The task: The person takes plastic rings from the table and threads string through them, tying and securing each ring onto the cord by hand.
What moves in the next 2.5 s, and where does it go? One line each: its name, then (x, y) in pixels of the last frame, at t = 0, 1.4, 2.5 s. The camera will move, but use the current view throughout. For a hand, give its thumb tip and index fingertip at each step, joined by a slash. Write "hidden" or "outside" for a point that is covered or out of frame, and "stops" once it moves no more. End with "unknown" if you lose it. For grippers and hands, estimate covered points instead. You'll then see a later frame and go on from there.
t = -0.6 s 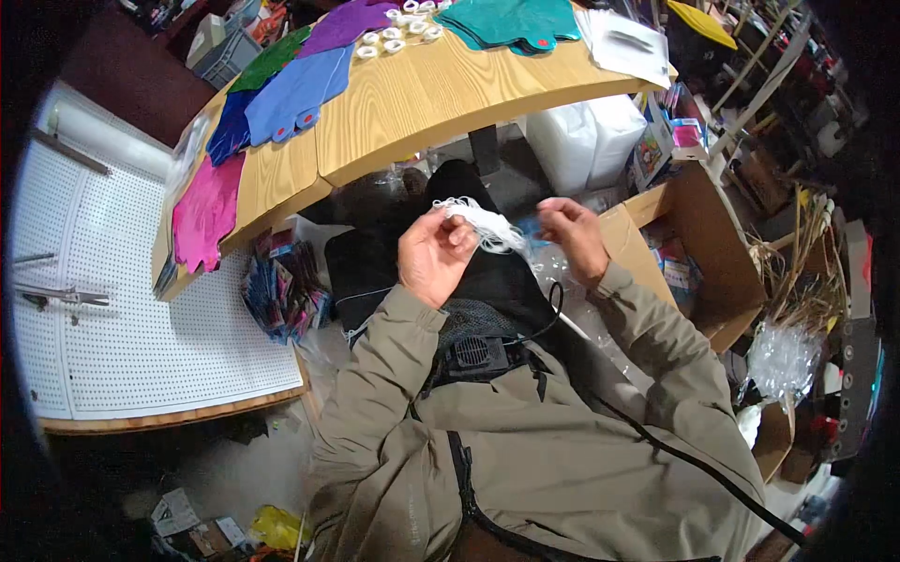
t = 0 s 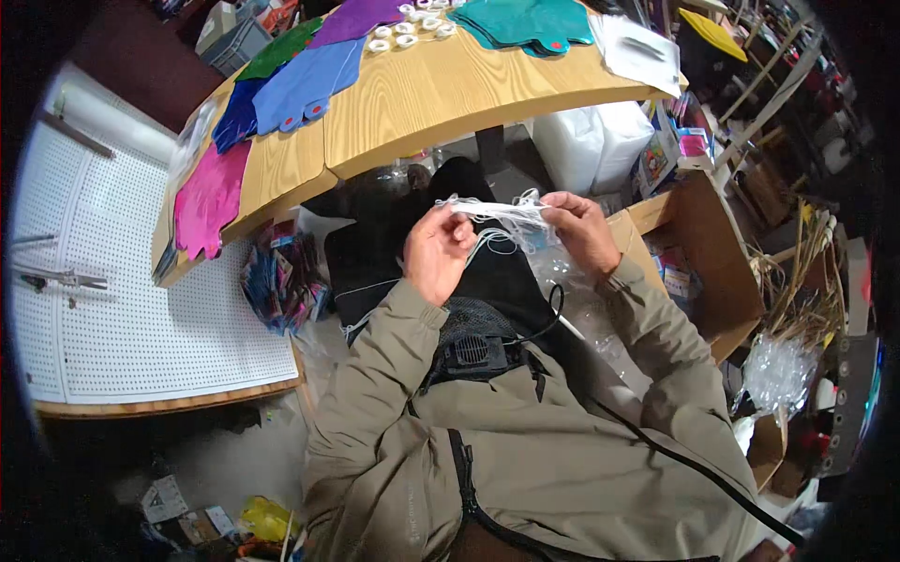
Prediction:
bundle of white string: (495, 212) (546, 222) (391, 288)
left hand: (443, 207)/(451, 211) (506, 231)/(504, 234) (354, 165)/(394, 159)
right hand: (546, 212)/(541, 205) (594, 205)/(590, 193) (477, 191)/(440, 165)

